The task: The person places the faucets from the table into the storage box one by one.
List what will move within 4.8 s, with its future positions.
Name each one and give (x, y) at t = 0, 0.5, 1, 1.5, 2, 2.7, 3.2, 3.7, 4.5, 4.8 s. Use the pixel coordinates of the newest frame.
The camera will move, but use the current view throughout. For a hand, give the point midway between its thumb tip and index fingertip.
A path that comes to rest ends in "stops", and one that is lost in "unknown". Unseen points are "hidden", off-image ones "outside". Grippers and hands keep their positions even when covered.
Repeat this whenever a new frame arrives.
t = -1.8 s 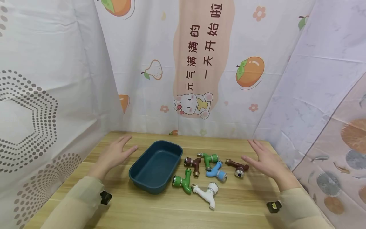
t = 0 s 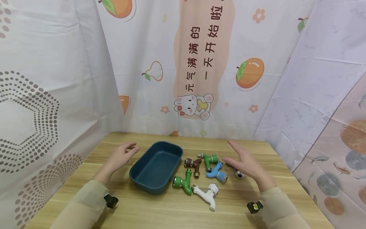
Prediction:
left hand: (135, 146) (136, 149) (136, 152) (137, 155) (137, 157) stops
right hand: (226, 150) (219, 150) (213, 149) (208, 149) (201, 151) (195, 153) (190, 155) (187, 155) (185, 156) (189, 155)

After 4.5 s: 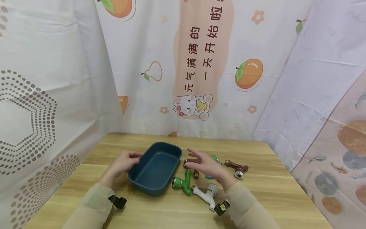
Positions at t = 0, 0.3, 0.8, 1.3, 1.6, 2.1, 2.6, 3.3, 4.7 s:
blue plastic faucet: (209, 177) (209, 177) (209, 177) (209, 177) (209, 177) (209, 177) (209, 177) (209, 177) (216, 174)
right hand: (185, 157) (189, 155) (198, 151) (210, 149) (216, 149) (221, 153) (222, 159) (221, 166) (218, 176)

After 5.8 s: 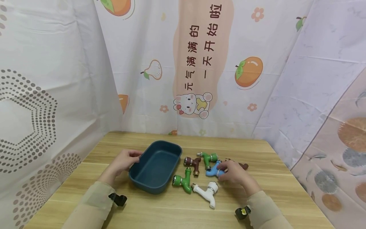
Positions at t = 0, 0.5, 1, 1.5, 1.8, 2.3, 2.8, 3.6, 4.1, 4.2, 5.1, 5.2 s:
blue plastic faucet: (215, 171) (215, 171) (216, 171) (217, 168) (220, 164) (221, 161) (220, 161) (215, 159) (210, 155) (208, 155) (199, 150) (198, 149)
right hand: (218, 176) (218, 176) (219, 175) (221, 172) (222, 168) (224, 165) (224, 165) (218, 163) (212, 159) (211, 158) (200, 153) (199, 153)

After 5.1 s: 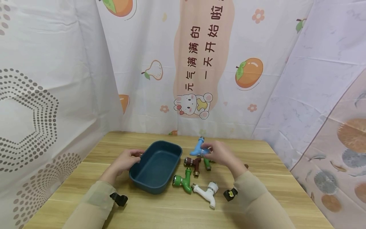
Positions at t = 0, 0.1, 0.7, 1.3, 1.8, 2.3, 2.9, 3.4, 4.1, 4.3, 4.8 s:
blue plastic faucet: (199, 150) (198, 150) (189, 148) (181, 148) (173, 150) (164, 154) (155, 161) (153, 164) (152, 168) (151, 172) (151, 172)
right hand: (201, 153) (199, 153) (191, 152) (182, 151) (175, 152) (166, 157) (156, 164) (154, 166) (152, 169) (153, 168) (154, 165)

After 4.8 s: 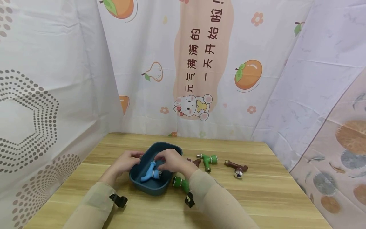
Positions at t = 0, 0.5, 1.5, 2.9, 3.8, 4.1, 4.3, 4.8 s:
right hand: (154, 166) (158, 162) (178, 151) (201, 152) (209, 158) (210, 160) (211, 162) (211, 165)

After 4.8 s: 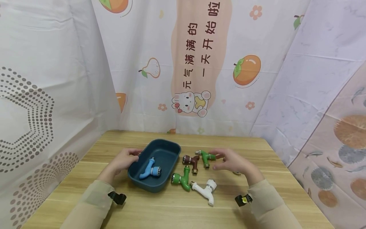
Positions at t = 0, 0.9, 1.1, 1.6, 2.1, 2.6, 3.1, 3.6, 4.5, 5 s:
right hand: (210, 162) (210, 171) (209, 173) (208, 178) (207, 183) (207, 185) (207, 187) (207, 189) (209, 189) (210, 188)

